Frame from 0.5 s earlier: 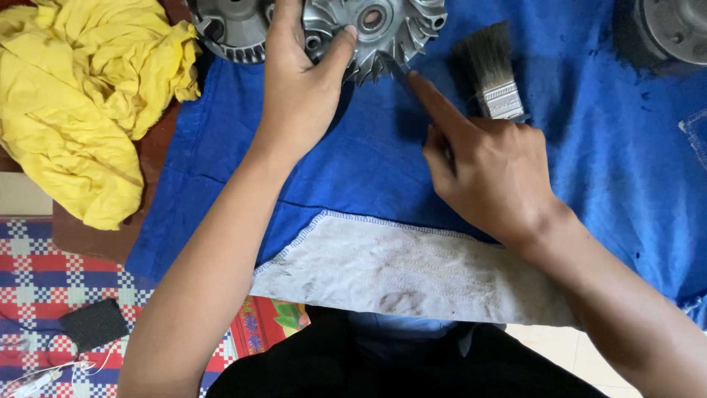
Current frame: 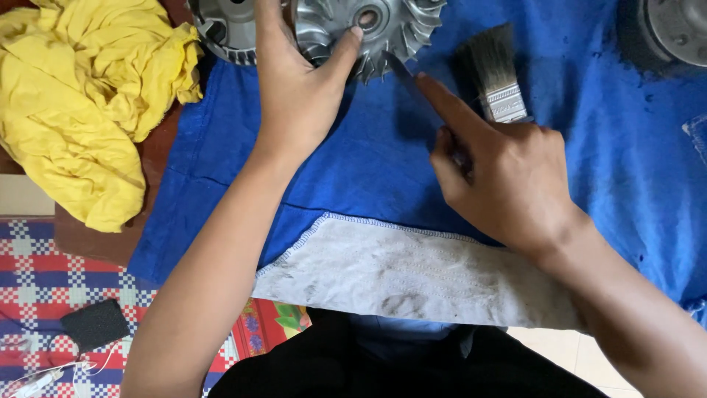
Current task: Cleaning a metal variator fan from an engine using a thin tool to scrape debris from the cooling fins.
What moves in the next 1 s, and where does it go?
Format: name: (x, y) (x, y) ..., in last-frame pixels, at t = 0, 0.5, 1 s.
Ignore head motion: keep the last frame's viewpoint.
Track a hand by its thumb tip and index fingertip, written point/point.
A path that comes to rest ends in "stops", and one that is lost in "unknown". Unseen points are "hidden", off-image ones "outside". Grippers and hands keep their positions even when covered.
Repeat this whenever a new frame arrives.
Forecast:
thin dark scraping tool: (413, 86) (402, 100) (413, 97)
right hand: (452, 133)/(426, 74) (435, 138)/(410, 80) (448, 136)/(423, 79)

